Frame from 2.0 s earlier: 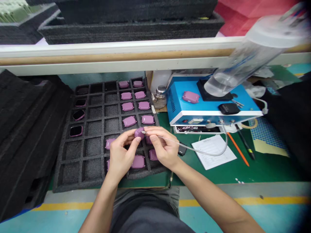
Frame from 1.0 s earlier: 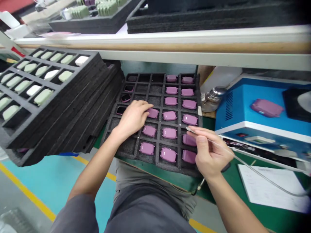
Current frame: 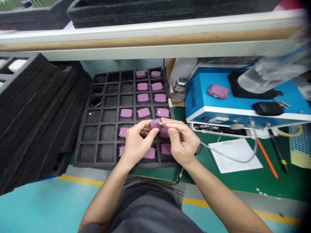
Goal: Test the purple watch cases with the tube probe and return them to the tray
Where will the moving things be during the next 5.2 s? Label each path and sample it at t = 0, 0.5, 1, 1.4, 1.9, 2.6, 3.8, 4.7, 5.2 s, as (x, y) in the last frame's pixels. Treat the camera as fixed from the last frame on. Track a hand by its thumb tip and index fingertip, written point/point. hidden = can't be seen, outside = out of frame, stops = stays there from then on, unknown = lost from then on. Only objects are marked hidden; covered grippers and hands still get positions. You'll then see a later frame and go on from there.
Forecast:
tube probe with metal tip: (208, 146) (204, 143) (203, 142) (208, 141) (210, 142) (205, 143) (205, 147) (204, 144) (204, 143)
purple watch case: (155, 124) (156, 124) (156, 125) (156, 122) (156, 122) (156, 123) (130, 103) (126, 100) (126, 100)
purple watch case: (96, 102) (96, 102) (96, 102) (96, 102) (96, 102) (96, 102) (96, 102) (151, 122) (156, 123)
left hand: (157, 128)/(157, 122) (157, 129)/(158, 122) (158, 129)/(158, 122) (157, 128)/(157, 121) (158, 127)/(157, 119) (158, 129)/(158, 122) (130, 108)/(135, 100) (146, 124)/(147, 116) (157, 128)/(156, 121)

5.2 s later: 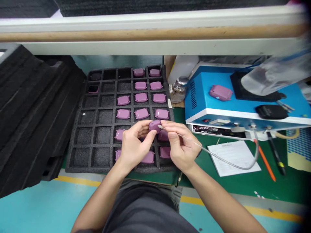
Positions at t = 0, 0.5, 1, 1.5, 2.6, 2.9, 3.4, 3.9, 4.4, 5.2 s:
purple watch case: (155, 126) (155, 126) (155, 127) (156, 127) (156, 124) (155, 125) (155, 124) (140, 113) (122, 85) (122, 85)
purple watch case: (93, 89) (93, 89) (93, 89) (93, 89) (93, 89) (93, 89) (93, 89) (93, 89) (91, 91) (156, 126)
left hand: (156, 131)/(155, 123) (157, 131)/(155, 124) (156, 132)/(156, 124) (156, 132)/(156, 124) (158, 131)/(156, 123) (157, 130)/(155, 123) (157, 130)/(156, 122) (134, 114)/(142, 106) (94, 93)/(97, 90) (157, 130)/(157, 121)
right hand: (170, 132)/(163, 131) (170, 131)/(163, 129) (168, 131)/(163, 130) (169, 131)/(163, 129) (169, 129)/(163, 128) (169, 129)/(163, 128) (169, 129)/(162, 128) (176, 136)/(170, 133) (168, 135)/(163, 134) (171, 133)/(166, 131)

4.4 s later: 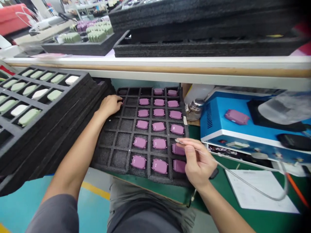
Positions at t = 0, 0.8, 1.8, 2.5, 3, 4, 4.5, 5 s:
purple watch case: (120, 101) (176, 136) (174, 136) (177, 134) (176, 135) (176, 135) (177, 135) (149, 88)
left hand: (122, 102)/(124, 100) (174, 140)/(175, 133) (174, 141)/(175, 133) (175, 139)/(175, 132) (175, 140)/(175, 132) (174, 140)/(174, 132) (174, 141)/(174, 133) (148, 88)/(151, 87)

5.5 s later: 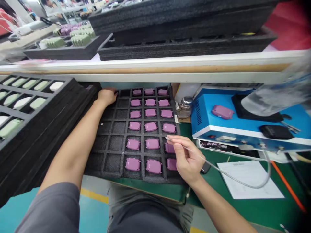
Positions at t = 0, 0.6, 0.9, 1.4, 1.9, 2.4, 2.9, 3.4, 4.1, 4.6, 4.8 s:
purple watch case: (115, 93) (162, 139) (162, 139) (163, 139) (163, 139) (163, 138) (163, 136) (163, 137) (162, 136) (163, 136) (159, 138)
left hand: (117, 95)/(117, 92) (164, 141)/(164, 134) (164, 141)/(164, 134) (164, 142)/(164, 135) (163, 142)/(164, 135) (163, 140)/(163, 133) (164, 139)/(161, 132) (164, 139)/(161, 132) (164, 139)/(162, 132) (164, 139)/(161, 132) (165, 140)/(164, 133)

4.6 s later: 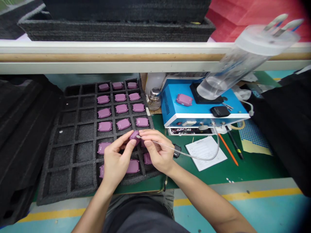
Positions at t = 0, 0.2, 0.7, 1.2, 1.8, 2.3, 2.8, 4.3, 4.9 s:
tube probe with metal tip: (181, 153) (176, 157) (173, 161) (165, 156) (164, 158) (163, 157) (155, 155) (178, 159) (175, 159)
purple watch case: (135, 136) (131, 138) (108, 161) (84, 185) stops
left hand: (135, 140)/(132, 132) (136, 140)/(135, 132) (85, 192)/(92, 185) unknown
right hand: (145, 141)/(139, 140) (146, 144)/(140, 145) (145, 151)/(144, 150) (144, 154)/(143, 147) (140, 153)/(142, 146) (138, 154)/(141, 146) (140, 159)/(141, 150) (145, 147)/(141, 147) (143, 147)/(139, 147)

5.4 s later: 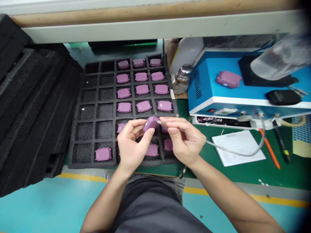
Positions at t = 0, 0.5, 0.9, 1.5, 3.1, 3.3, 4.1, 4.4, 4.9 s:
tube probe with metal tip: (213, 144) (216, 141) (219, 141) (219, 142) (210, 151) (202, 149) (191, 142) (208, 147) (212, 144)
purple watch case: (151, 124) (149, 122) (149, 121) (149, 122) (114, 125) (107, 136) stops
purple watch case: outside outside outside outside outside outside outside (138, 134) (153, 125)
left hand: (156, 127)/(147, 123) (155, 126)/(146, 121) (155, 126)/(146, 120) (154, 127)/(147, 121) (111, 129)/(117, 121) (99, 139)/(106, 132) outside (130, 140)/(134, 128) (152, 130)/(152, 121)
right hand: (169, 127)/(165, 127) (168, 125)/(164, 124) (169, 124)/(164, 123) (168, 124)/(163, 124) (170, 132)/(168, 132) (166, 134)/(164, 134) (170, 134)/(170, 133) (171, 132)/(167, 133) (168, 129)/(164, 128)

